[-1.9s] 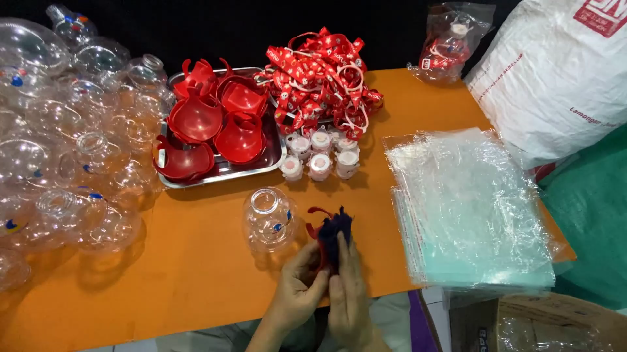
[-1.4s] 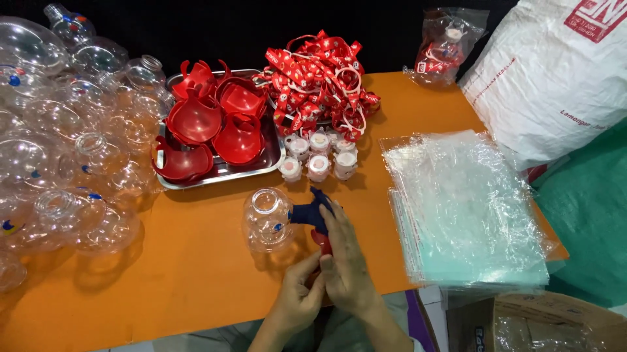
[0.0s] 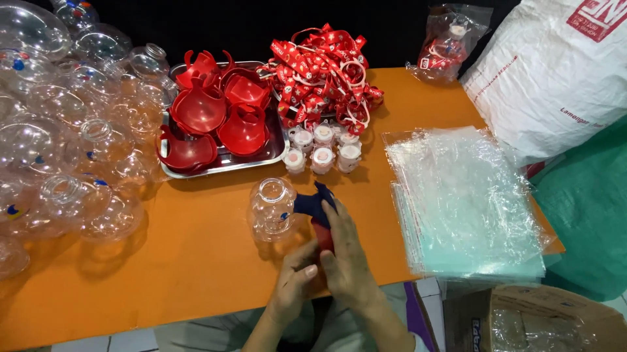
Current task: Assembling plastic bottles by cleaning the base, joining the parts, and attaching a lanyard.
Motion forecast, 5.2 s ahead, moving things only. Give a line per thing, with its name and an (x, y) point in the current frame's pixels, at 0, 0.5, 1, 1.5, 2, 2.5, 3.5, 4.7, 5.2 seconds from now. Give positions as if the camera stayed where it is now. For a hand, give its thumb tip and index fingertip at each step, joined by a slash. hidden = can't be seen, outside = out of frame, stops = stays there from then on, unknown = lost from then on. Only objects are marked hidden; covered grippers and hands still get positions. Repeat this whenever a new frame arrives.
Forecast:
red plastic bottle base: (322, 237) (316, 247) (312, 241) (312, 248) (315, 235) (308, 236) (313, 255) (316, 246) (314, 236)
dark blue cloth: (315, 204) (320, 236) (315, 245) (312, 213) (319, 259) (324, 242) (306, 220) (321, 211) (304, 263)
left hand: (316, 266)/(335, 239) (304, 250)/(308, 247) (303, 252)/(313, 225) (316, 251)/(319, 253) (293, 229)/(324, 218) (287, 233)/(310, 220) (311, 251)/(324, 248) (310, 244)/(322, 250) (295, 240)/(310, 223)
right hand: (323, 251)/(324, 204) (312, 305)/(324, 243) (298, 310)/(314, 249) (318, 258)/(320, 211) (298, 323)/(316, 269) (308, 300)/(325, 247) (318, 272)/(306, 224) (336, 232)/(331, 206) (305, 298)/(298, 271)

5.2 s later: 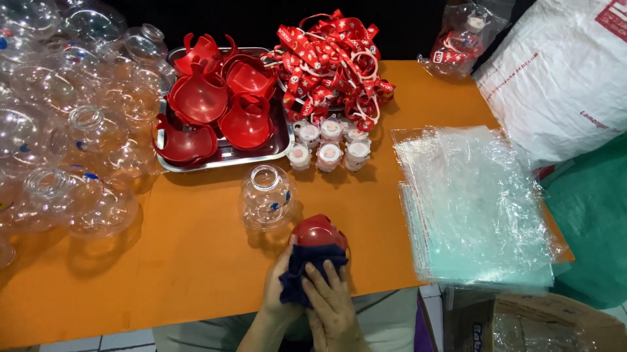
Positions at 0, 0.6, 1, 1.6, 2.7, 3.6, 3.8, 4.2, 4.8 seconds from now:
red plastic bottle base: (319, 240) (315, 240) (314, 246) (313, 252) (320, 266) (325, 261) (328, 265) (333, 260) (327, 269)
dark blue cloth: (310, 271) (312, 253) (338, 236) (312, 245) (324, 231) (348, 253) (357, 268) (358, 274) (389, 257)
left hand: (299, 243)/(315, 225) (292, 243)/(315, 229) (288, 240)/(311, 225) (293, 253)/(313, 235) (316, 266)/(333, 255) (298, 245)/(326, 249) (300, 242)/(325, 254) (328, 271)/(311, 236) (324, 266)/(318, 230)
right hand: (310, 308)/(303, 280) (313, 291)/(306, 260) (342, 270)/(340, 238) (309, 285)/(300, 252) (325, 253)/(324, 224) (341, 273)/(350, 243) (335, 281)/(348, 266) (333, 283)/(353, 277) (403, 253)/(395, 237)

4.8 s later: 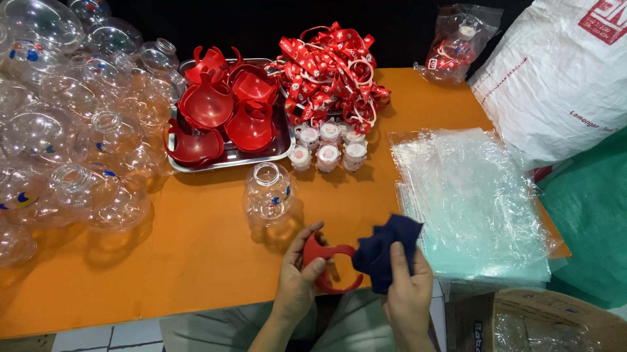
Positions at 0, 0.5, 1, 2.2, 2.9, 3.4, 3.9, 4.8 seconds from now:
red plastic bottle base: (326, 262) (322, 248) (321, 258) (319, 249) (318, 250) (317, 252) (311, 263) (318, 257)
dark blue cloth: (386, 250) (315, 250) (317, 251) (305, 258) (305, 264) (310, 258) (316, 230) (327, 248)
left hand: (324, 259)/(318, 226) (304, 237)/(333, 221) (303, 239)/(336, 228) (292, 237)/(326, 228) (289, 236)/(329, 228) (291, 236)/(328, 229) (291, 237)/(321, 227) (301, 242)/(328, 226)
right hand: (398, 246)/(391, 231) (323, 271)/(309, 255) (318, 258)/(315, 246) (300, 280)/(296, 274) (311, 262)/(306, 254) (300, 274)/(305, 257) (308, 232)/(309, 228) (322, 247)/(333, 241)

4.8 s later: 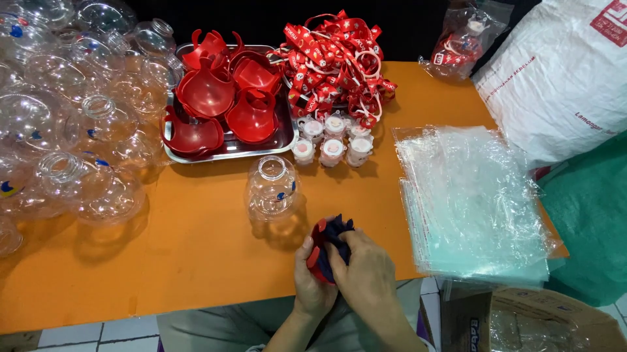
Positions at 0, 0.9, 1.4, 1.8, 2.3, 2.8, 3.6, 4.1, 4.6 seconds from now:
dark blue cloth: (333, 244) (342, 242) (316, 263) (312, 261) (332, 229) (326, 260) (320, 249) (323, 244) (338, 244)
left hand: (307, 238)/(334, 221) (310, 239)/(330, 220) (303, 236)/(341, 227) (303, 235)/(342, 227) (312, 232)/(339, 225) (316, 232)/(347, 223) (309, 230)/(343, 223) (310, 231)/(344, 222) (310, 232)/(337, 220)
right hand: (328, 244)/(339, 237) (342, 252)/(346, 240) (331, 278)/(312, 266) (322, 279)/(308, 266) (343, 239)/(336, 225) (340, 276)/(320, 266) (321, 251)/(314, 242) (325, 250)/(317, 239) (342, 255)/(338, 243)

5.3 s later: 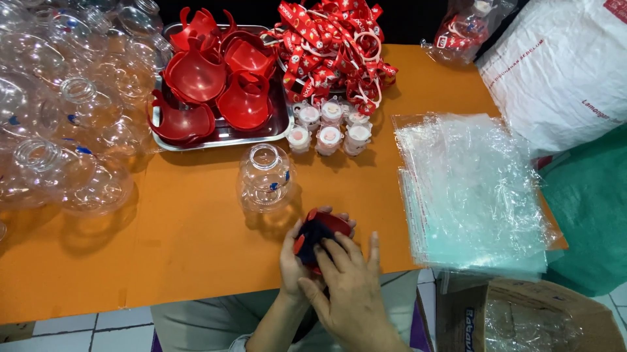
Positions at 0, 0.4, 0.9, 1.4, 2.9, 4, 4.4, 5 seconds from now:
red plastic bottle base: (322, 239) (327, 242) (328, 248) (323, 246) (347, 227) (334, 219) (332, 220) (340, 228)
dark blue cloth: (315, 242) (319, 255) (333, 243) (335, 226) (373, 205) (340, 227) (353, 194) (355, 199)
left hand: (300, 222)/(328, 213) (303, 231)/(334, 217) (312, 227)/(336, 217) (309, 222)/(338, 222) (331, 225)/(350, 212) (326, 233)/(339, 218) (330, 233)/(330, 252) (324, 244)/(356, 243)
right hand: (300, 278)/(317, 248) (306, 270)/(307, 260) (332, 252)/(330, 239) (319, 230)/(320, 223) (375, 224)/(376, 204) (332, 250)/(333, 208) (356, 202)/(347, 188) (356, 212)/(347, 188)

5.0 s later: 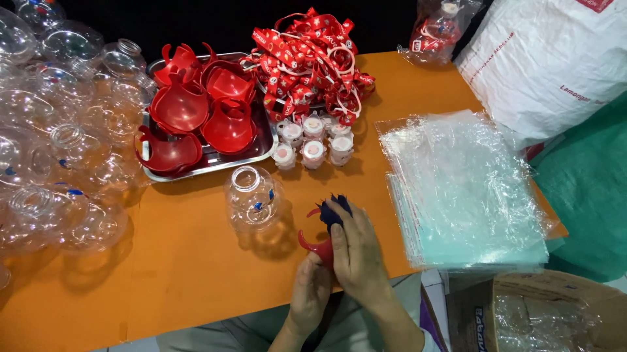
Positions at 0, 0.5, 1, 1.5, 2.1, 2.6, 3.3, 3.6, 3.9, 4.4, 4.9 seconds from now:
red plastic bottle base: (322, 242) (326, 234) (335, 239) (340, 240) (345, 243) (353, 253) (338, 236) (331, 246) (322, 244) (321, 245) (325, 234)
dark blue cloth: (335, 212) (335, 237) (344, 244) (335, 244) (353, 241) (351, 219) (336, 247) (337, 218) (324, 222) (328, 223) (321, 255)
left hand: (308, 260)/(340, 256) (337, 278)/(343, 245) (355, 269)/(358, 261) (356, 290)/(352, 291) (357, 276)/(357, 279) (360, 275)/(362, 276) (339, 260)/(348, 245) (338, 258)/(349, 247) (329, 252)/(340, 231) (319, 247)/(334, 234) (316, 246)/(332, 228)
right hand: (336, 225)/(327, 201) (339, 258)/(326, 229) (351, 261)/(337, 231) (343, 254)/(324, 232) (359, 252)/(354, 217) (346, 212)/(345, 228) (337, 266)/(332, 229) (343, 223)/(332, 203) (332, 231)/(321, 207) (333, 234)/(325, 207) (316, 275)/(320, 238)

